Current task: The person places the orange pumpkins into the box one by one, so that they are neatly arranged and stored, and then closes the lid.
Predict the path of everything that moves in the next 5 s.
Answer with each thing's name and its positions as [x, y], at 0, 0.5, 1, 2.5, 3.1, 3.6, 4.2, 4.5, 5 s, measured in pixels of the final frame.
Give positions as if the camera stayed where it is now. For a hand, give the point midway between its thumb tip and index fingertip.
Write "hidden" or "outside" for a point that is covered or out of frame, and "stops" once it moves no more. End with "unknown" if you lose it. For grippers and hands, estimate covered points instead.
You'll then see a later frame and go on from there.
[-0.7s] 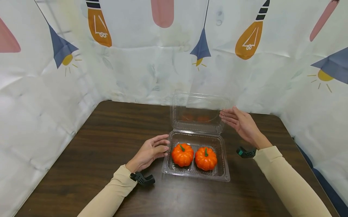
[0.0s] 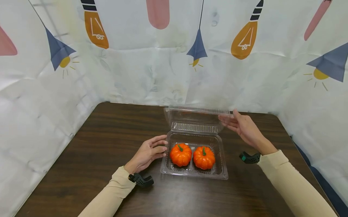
clear plastic clamshell box: [195, 140] [196, 144] [195, 147] [194, 151] stops
left hand: [160, 143] [160, 143] [159, 143] [160, 143] [157, 147] [156, 170] [157, 175] stops
right hand: [222, 114] [220, 125] [217, 133] [213, 154] [212, 159] [211, 161] [215, 161] [222, 155] [223, 172]

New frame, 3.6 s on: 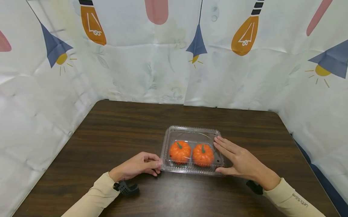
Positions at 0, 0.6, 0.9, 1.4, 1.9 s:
left hand: [156, 168] [156, 173] stops
right hand: [211, 159] [214, 159] [222, 153] [223, 170] [217, 179]

